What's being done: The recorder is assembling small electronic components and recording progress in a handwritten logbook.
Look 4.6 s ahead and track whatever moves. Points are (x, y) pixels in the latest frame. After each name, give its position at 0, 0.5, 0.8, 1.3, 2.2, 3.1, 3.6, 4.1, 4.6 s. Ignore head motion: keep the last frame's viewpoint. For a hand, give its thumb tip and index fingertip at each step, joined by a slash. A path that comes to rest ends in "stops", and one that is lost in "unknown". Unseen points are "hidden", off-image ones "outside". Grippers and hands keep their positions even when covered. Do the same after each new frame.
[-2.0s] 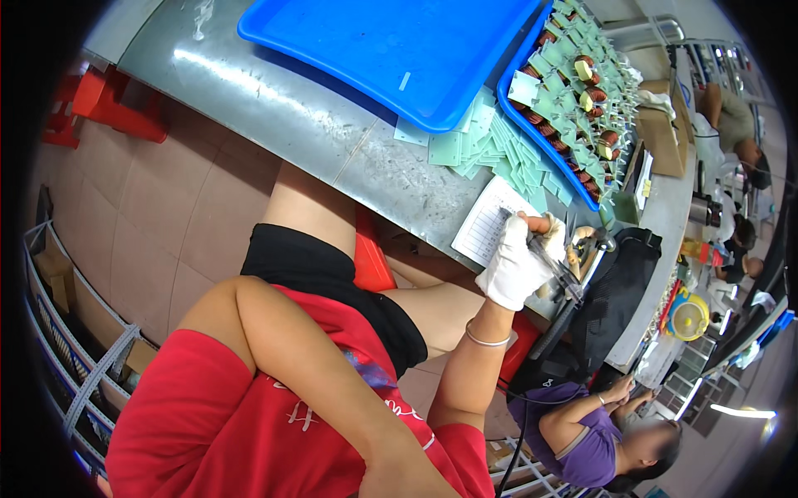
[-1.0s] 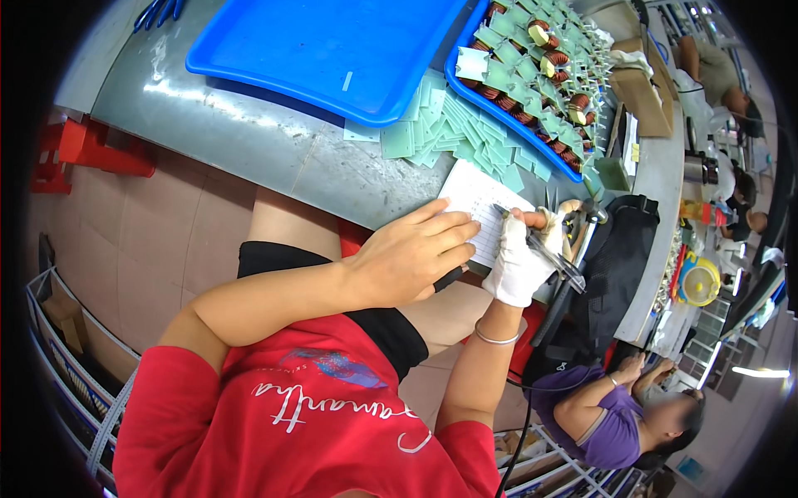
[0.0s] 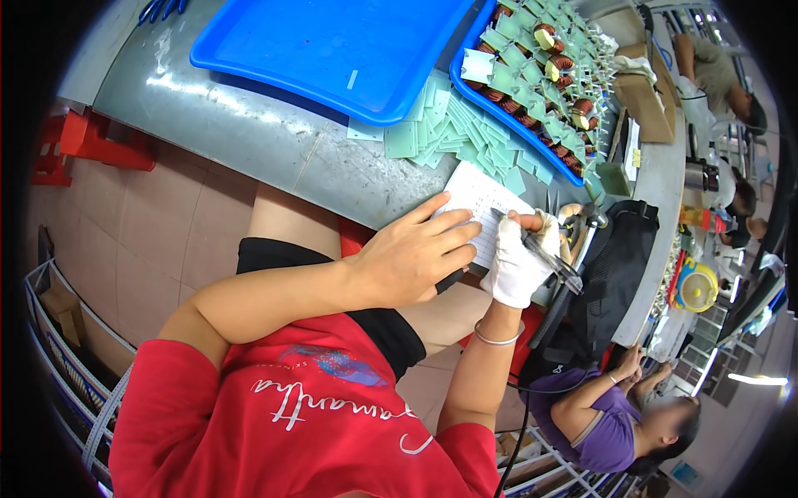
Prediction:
white paper record slip: (481, 210) (482, 210) (482, 212) (483, 210) (470, 212) (440, 191) (475, 202) (483, 211) (485, 210)
ballpoint pen: (539, 250) (539, 249) (540, 252) (539, 253) (524, 248) (493, 251) (540, 241) (540, 258) (538, 258)
right hand: (506, 212)/(520, 220) (507, 212)/(521, 219) (507, 213)/(520, 221) (506, 215)/(518, 227) (501, 210)/(512, 219) (494, 213)/(514, 196) (512, 209)/(527, 215) (511, 222)/(524, 230) (509, 224)/(522, 230)

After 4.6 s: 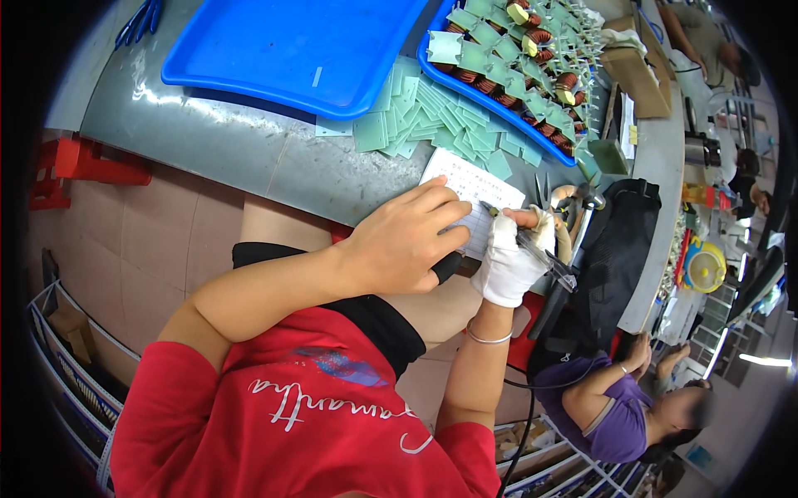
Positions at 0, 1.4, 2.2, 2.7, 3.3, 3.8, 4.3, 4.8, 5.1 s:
right hand: (498, 211)/(511, 216) (499, 214)/(511, 217) (522, 209)/(529, 216) (510, 208)/(521, 214) (501, 208)/(515, 217) (504, 209)/(513, 216) (506, 210)/(515, 218) (509, 210)/(520, 215) (512, 214)/(530, 213)

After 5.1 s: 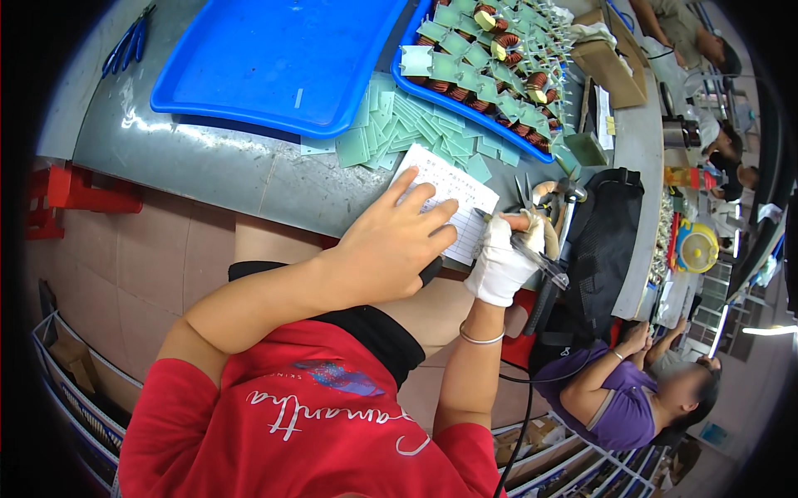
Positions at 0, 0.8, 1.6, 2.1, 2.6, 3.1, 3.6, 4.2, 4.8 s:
white paper record slip: (448, 197) (432, 200) stops
left hand: (410, 264)/(446, 233) (411, 255)/(460, 217) stops
right hand: (495, 215)/(512, 212) (495, 209)/(505, 217) (486, 207)/(496, 218) (483, 213)/(497, 218) (488, 212)/(498, 219) (485, 213)/(500, 220) (483, 214)/(498, 221) (487, 213)/(501, 221) (496, 214)/(506, 220)

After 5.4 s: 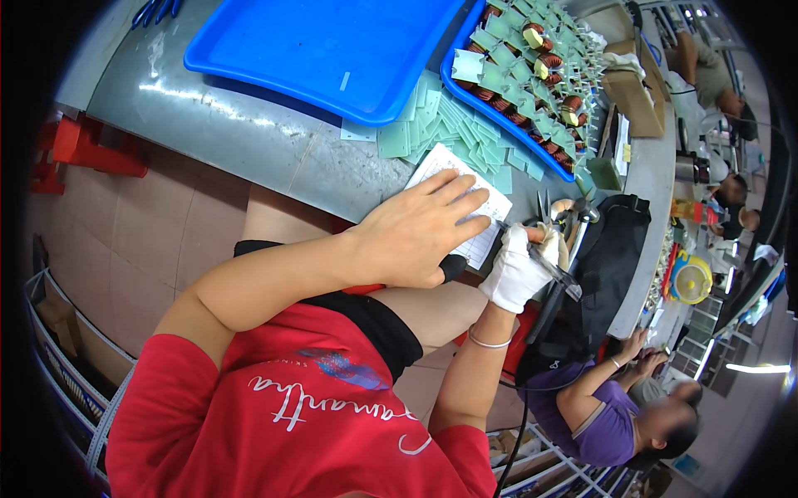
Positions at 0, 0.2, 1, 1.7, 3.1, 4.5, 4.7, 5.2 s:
white paper record slip: (459, 202) (459, 203) (465, 207) (461, 191) outside (590, 62) stops
ballpoint pen: (542, 260) (542, 260) hidden hidden (672, 214) (540, 227) (552, 233) (565, 210)
copper-wound toroidal coil: (547, 68) (547, 68) (547, 68) (547, 68) (547, 68) hidden (570, 64) (584, 66)
left hand: (432, 258)/(484, 221) (431, 259)/(483, 222) (450, 268)/(486, 229) (479, 255)/(483, 236) outside (530, 76)/(563, 63) (558, 70)/(575, 52) (435, 254)/(459, 250)
right hand: (515, 224)/(524, 232) (518, 224)/(525, 233) (531, 237)/(539, 230) (542, 218)/(566, 212) (675, 224)/(676, 222) (557, 205)/(590, 184) (574, 221)/(604, 200) (444, 294)/(466, 281)

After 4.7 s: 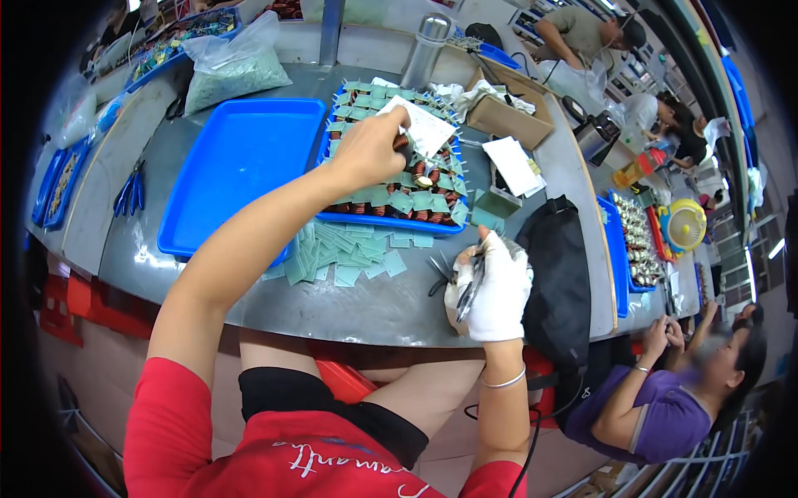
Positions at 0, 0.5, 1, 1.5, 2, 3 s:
ballpoint pen: (471, 284) (472, 258) (472, 232) stops
red plastic stool: (343, 380) (343, 380) (340, 383) (343, 385) (342, 386) outside
left hand: (398, 151)/(402, 126) (355, 344)/(366, 333) (324, 372)/(329, 361) (329, 377)/(333, 366) (328, 376)/(334, 366) outside
right hand: (472, 264)/(485, 230) (378, 373)/(381, 356) (351, 385)/(357, 378) (357, 385)/(361, 375) (353, 394)/(358, 385) (542, 463)/(552, 448)

